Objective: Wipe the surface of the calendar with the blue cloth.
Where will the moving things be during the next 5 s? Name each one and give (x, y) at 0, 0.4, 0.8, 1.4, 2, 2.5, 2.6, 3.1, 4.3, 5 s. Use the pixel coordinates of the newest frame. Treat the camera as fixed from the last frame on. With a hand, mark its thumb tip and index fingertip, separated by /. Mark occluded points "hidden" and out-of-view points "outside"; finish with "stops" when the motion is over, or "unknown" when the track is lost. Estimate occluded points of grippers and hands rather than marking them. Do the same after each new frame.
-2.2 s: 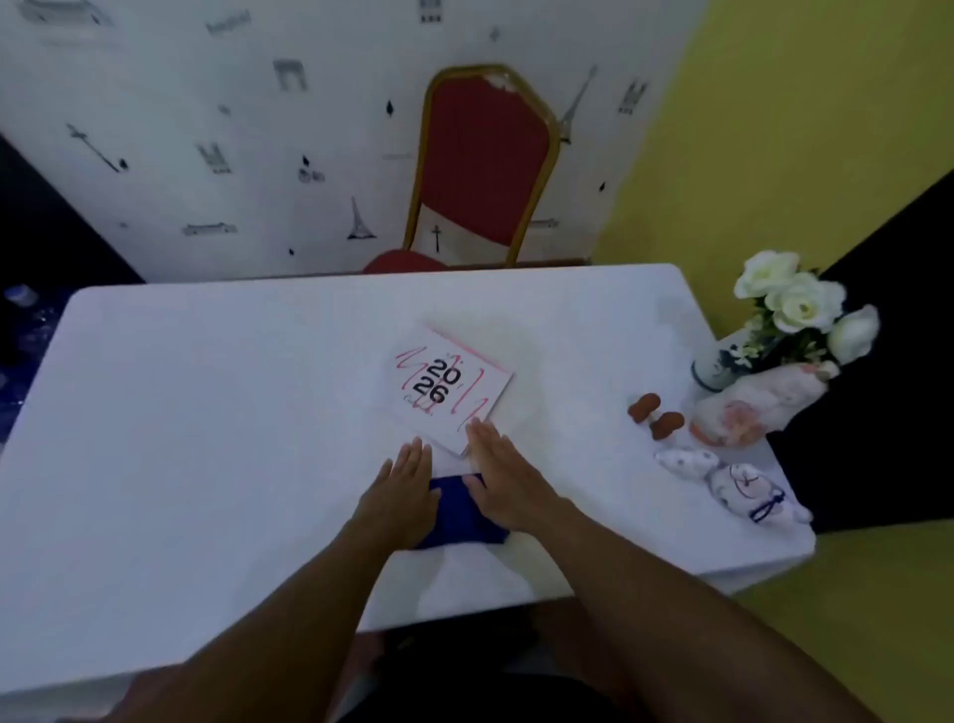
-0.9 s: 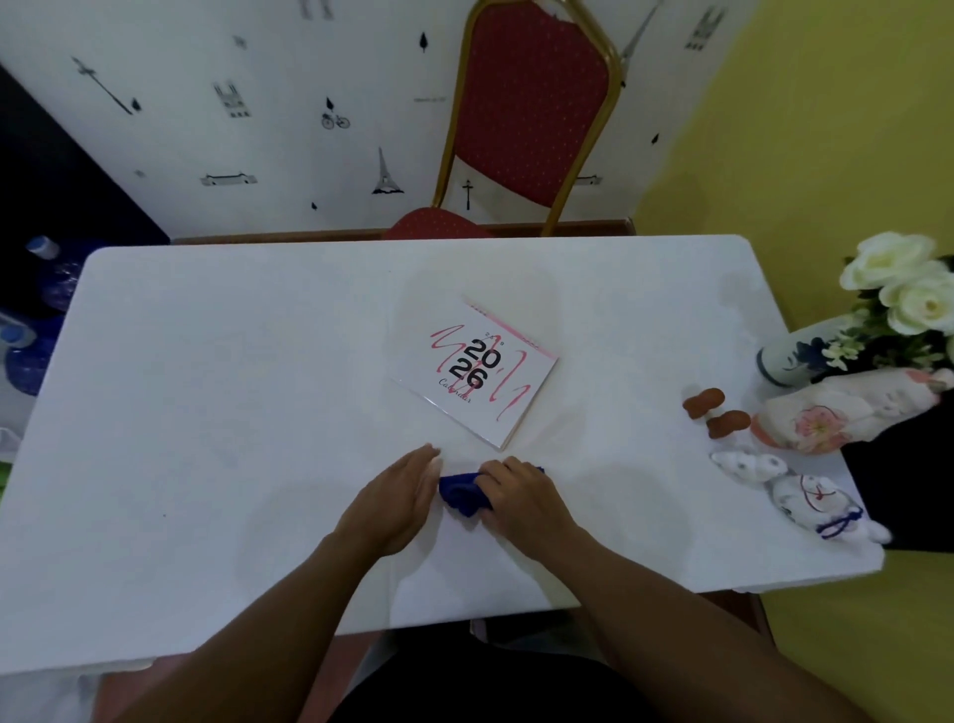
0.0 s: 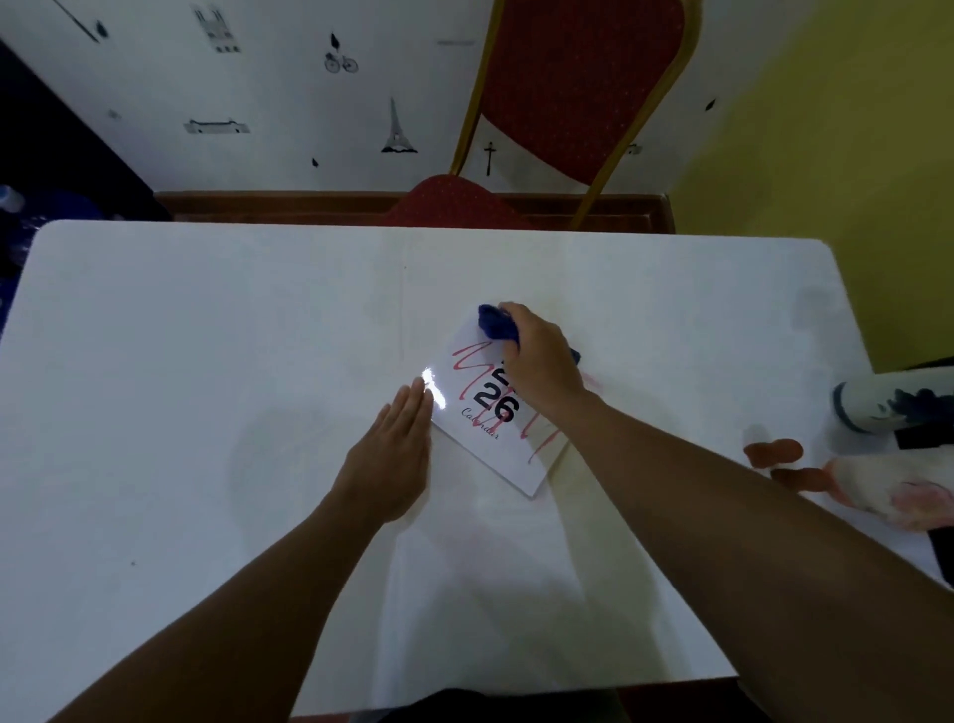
blue cloth: (516, 328) (501, 366) (518, 443) (532, 385) (554, 370) (535, 471) (539, 463) (528, 445) (503, 344) (560, 388)
right hand: (512, 336)/(506, 306) (492, 393)/(458, 342) (513, 469)/(471, 435) (518, 406)/(496, 364) (551, 383)/(530, 341) (502, 499)/(490, 450) (506, 486)/(497, 438) (503, 465)/(489, 424) (482, 360)/(464, 327) (541, 397)/(524, 366)

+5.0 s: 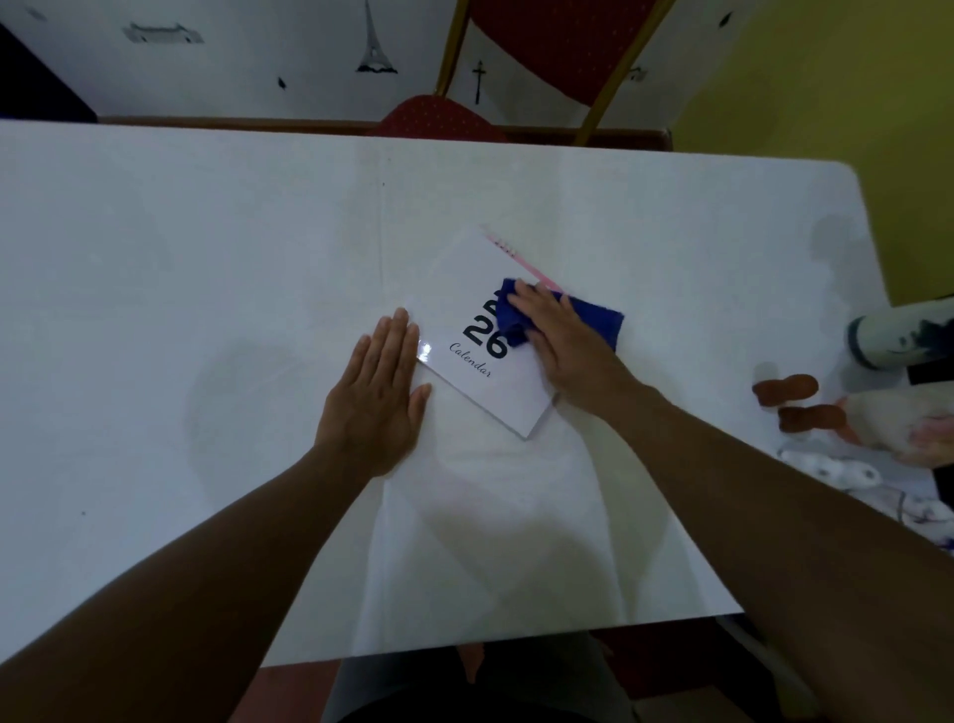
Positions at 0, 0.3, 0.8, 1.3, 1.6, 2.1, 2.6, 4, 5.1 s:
blue cloth: (559, 321) (513, 398) (501, 377) (508, 337) (495, 280) (542, 328) (522, 386) (529, 293) (502, 389)
left hand: (422, 382)/(404, 326) (423, 382)/(402, 325) (422, 380)/(402, 324) (423, 380)/(405, 325) (422, 382)/(405, 326) (421, 383)/(404, 327) (422, 382)/(405, 326) (423, 382)/(405, 327) (444, 367)/(443, 316)
right hand: (538, 332)/(519, 298) (486, 430)/(473, 375) (503, 339)/(483, 319) (494, 365)/(471, 324) (476, 303)/(456, 265) (528, 348)/(513, 308) (517, 415)/(490, 374) (508, 317)/(494, 273) (539, 393)/(529, 350)

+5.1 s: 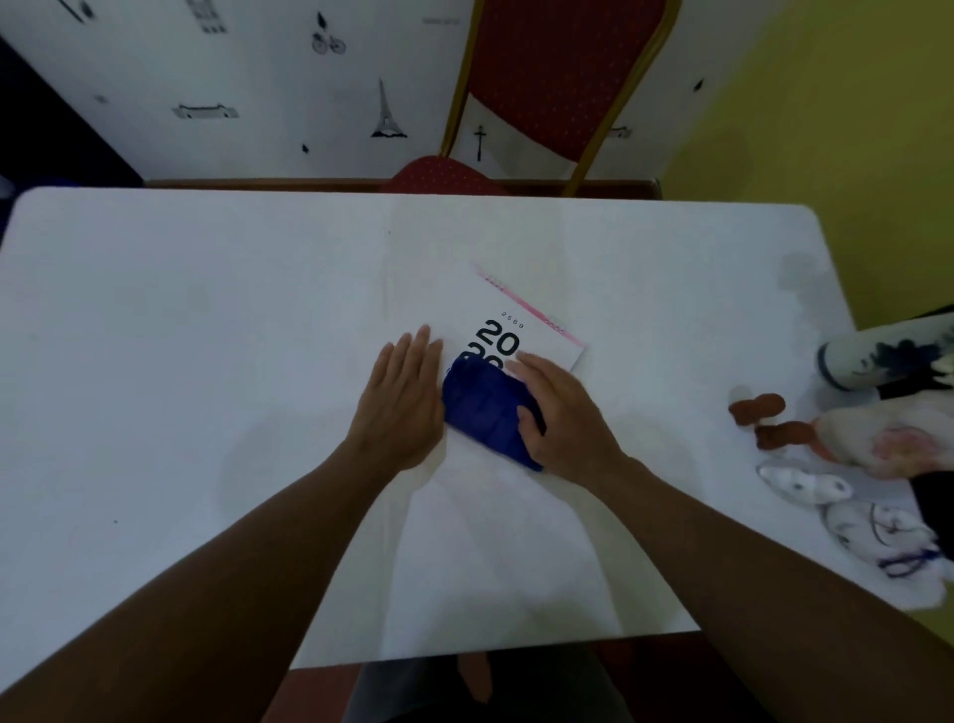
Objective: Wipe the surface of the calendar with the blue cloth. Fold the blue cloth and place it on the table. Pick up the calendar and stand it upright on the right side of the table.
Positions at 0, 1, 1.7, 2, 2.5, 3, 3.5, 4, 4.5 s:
blue cloth: (495, 410) (505, 527) stops
left hand: (440, 388)/(440, 343) (473, 587)/(482, 537) (470, 468)/(472, 426) (459, 393)/(441, 342) (454, 367)/(418, 310) (451, 372)/(414, 312) (435, 379)/(422, 320) (413, 404)/(427, 346) (410, 419)/(424, 360)
right hand: (527, 412)/(517, 373) (545, 585)/(528, 556) (550, 473)/(546, 437) (550, 427)/(555, 399) (554, 406)/(547, 406) (572, 391)/(584, 354) (563, 393)/(595, 348) (564, 408)/(568, 346) (565, 414)/(568, 364)

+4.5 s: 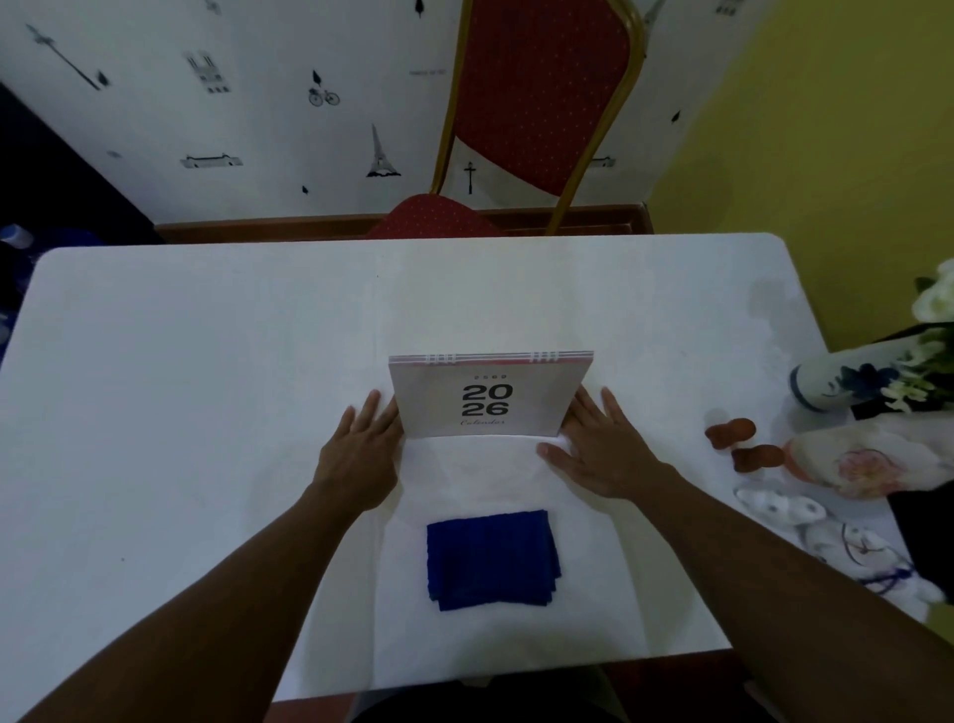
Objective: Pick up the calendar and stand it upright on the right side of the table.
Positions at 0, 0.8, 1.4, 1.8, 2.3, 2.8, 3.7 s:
white 2026 desk calendar: (489, 395) (489, 395) (486, 393) (487, 394) (582, 357) (736, 341) (741, 346)
left hand: (397, 453)/(409, 396) (385, 451)/(407, 396) (398, 453)/(401, 380) (433, 451)/(417, 368) (532, 393)/(525, 308) (667, 345)/(685, 280) (678, 347)/(693, 295)
right hand: (544, 444)/(547, 395) (548, 448)/(545, 397) (552, 444)/(579, 379) (555, 444)/(575, 366) (655, 421)/(674, 346) (784, 406)/(827, 355) (777, 415)/(818, 384)

